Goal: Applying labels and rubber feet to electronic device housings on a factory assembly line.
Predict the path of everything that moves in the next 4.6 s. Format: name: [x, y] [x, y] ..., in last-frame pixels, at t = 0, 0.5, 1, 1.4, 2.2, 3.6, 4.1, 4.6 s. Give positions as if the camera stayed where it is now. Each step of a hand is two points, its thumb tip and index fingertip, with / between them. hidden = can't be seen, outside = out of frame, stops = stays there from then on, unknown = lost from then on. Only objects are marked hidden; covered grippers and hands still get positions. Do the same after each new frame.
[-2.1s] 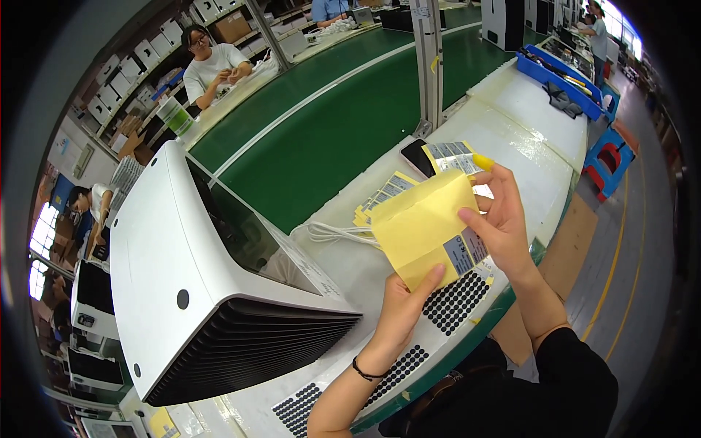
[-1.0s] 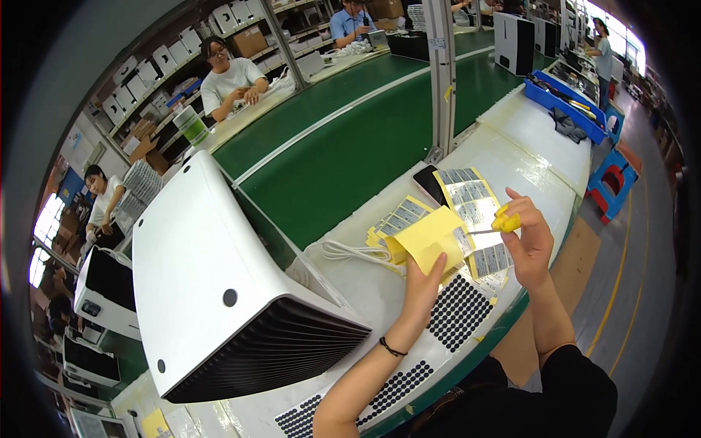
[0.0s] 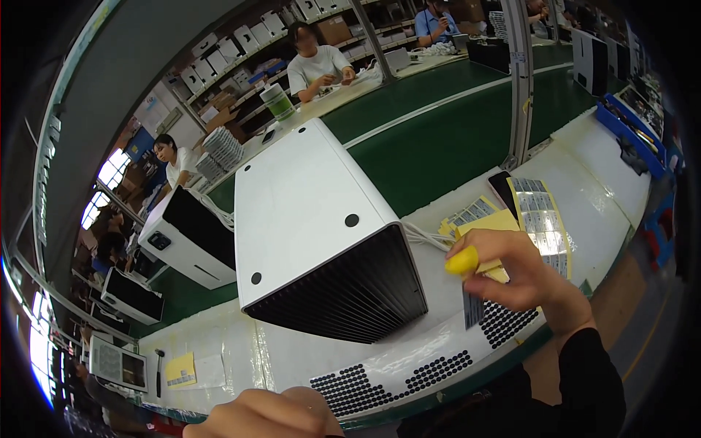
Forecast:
white device housing with black grille: [325, 235] [325, 235] [325, 235] [326, 252] [349, 296] [331, 298] [320, 291] [304, 223]
silver product label: [473, 307] [522, 415] [459, 296] [304, 187] [354, 326] [361, 344] [309, 55] [309, 55]

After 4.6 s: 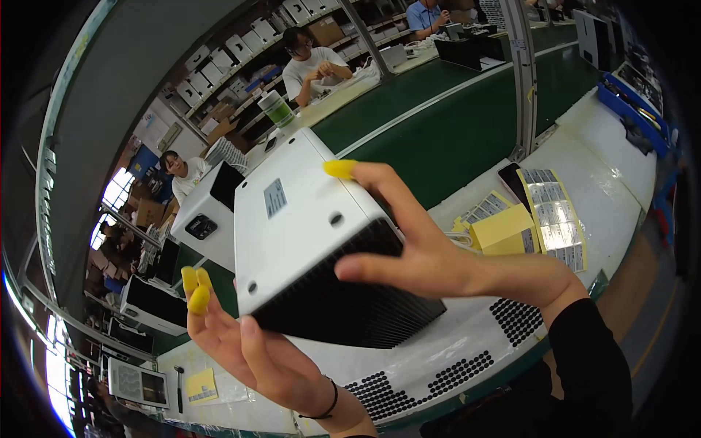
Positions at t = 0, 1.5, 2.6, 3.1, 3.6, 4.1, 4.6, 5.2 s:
white device housing with black grille: [329, 241] [334, 120] [357, 111] stops
white device housing with black grille: [208, 214] [249, 212] [260, 192] [353, 232] [300, 245] [349, 268] [341, 269] [341, 269]
left hand: [248, 324]/[195, 290] [204, 195]/[212, 225] [218, 191]/[222, 205] [244, 244]/[277, 221] [280, 274]/[257, 254] [393, 365]/[351, 334] [416, 393]/[407, 378] [427, 395]/[423, 375]
right hand: [338, 273]/[335, 164] [337, 178]/[341, 143] [340, 166]/[347, 195] [385, 189]/[367, 213] [360, 160]/[343, 175] [361, 196]/[355, 184] [476, 302]/[487, 297] [459, 386]/[441, 380]

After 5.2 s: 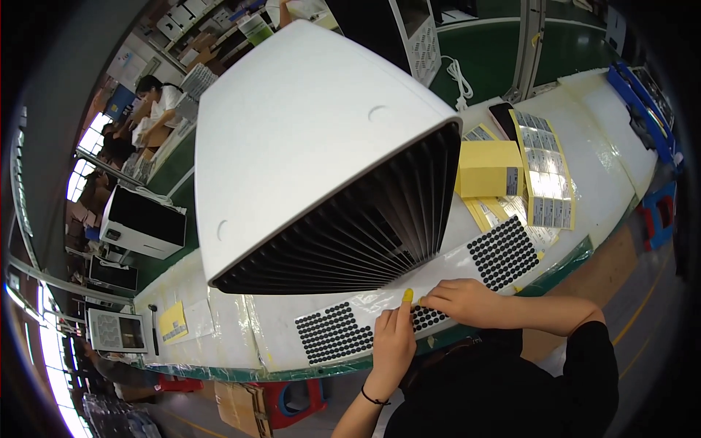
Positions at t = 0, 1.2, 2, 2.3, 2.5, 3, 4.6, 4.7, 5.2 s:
white device housing with black grille: [326, 170] [326, 170] [326, 170] [326, 170] [326, 170] [326, 170] [308, 179] [309, 177] [298, 180]
round black rubber foot: hidden [339, 134] [349, 149] [355, 153] [353, 158] [341, 152] [344, 174] stops
round black rubber foot: hidden hidden [203, 327] [198, 271] [198, 272] [196, 271] [166, 281] stops
round black rubber foot: hidden hidden [380, 132] [389, 130] [386, 137] [361, 120] [258, 43] stops
round black rubber foot: hidden hidden hidden hidden hidden hidden [144, 143] [151, 131] [190, 106]
left hand: [409, 319]/[407, 295] [405, 323]/[390, 303] [197, 324]/[124, 325] [184, 279]/[103, 227] [182, 272]/[105, 216] [183, 284]/[153, 274] [139, 150]/[97, 137] [153, 132]/[108, 116] [185, 109]/[156, 81]
right hand: [442, 311]/[425, 303] [366, 130]/[350, 56] [411, 170]/[456, 195] [402, 154]/[445, 183] [398, 164]/[445, 196] [386, 140]/[431, 130] [261, 40]/[256, 45] [260, 41]/[256, 48] [258, 37]/[259, 43]

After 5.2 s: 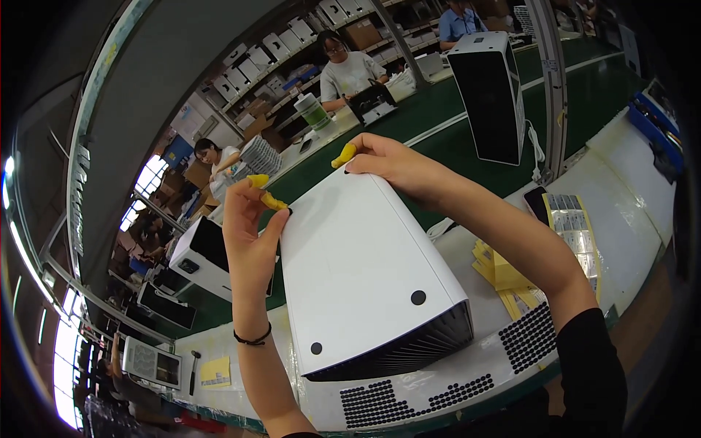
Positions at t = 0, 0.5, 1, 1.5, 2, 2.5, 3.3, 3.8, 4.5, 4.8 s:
white device housing with black grille: [370, 274] [370, 275] [360, 284] [380, 284] stops
folded yellow label backing sheet: [509, 272] [509, 272] [509, 272] [521, 260] [502, 269] [496, 272] [524, 279] [528, 274] [522, 277] [522, 277]
silver product label: hidden hidden [542, 269] [542, 271] [518, 290] [515, 291] [556, 284] [560, 282] [582, 269] [540, 249]
left hand: [286, 213]/[260, 186] [276, 222]/[261, 192] [269, 246]/[268, 223] [269, 341]/[242, 323] [510, 350]/[529, 332] [513, 333]/[507, 303] [524, 298]/[527, 286] [527, 291]/[529, 276] [518, 360]/[508, 314] [352, 387]/[298, 362]
right hand: [346, 166]/[343, 163] [346, 166]/[343, 164] [405, 152]/[401, 138] [536, 268]/[537, 245] [531, 273]/[540, 238] [520, 287]/[535, 252] [558, 283]/[557, 273] [561, 281]/[564, 278] [591, 257]/[601, 241] [537, 195]/[537, 120]

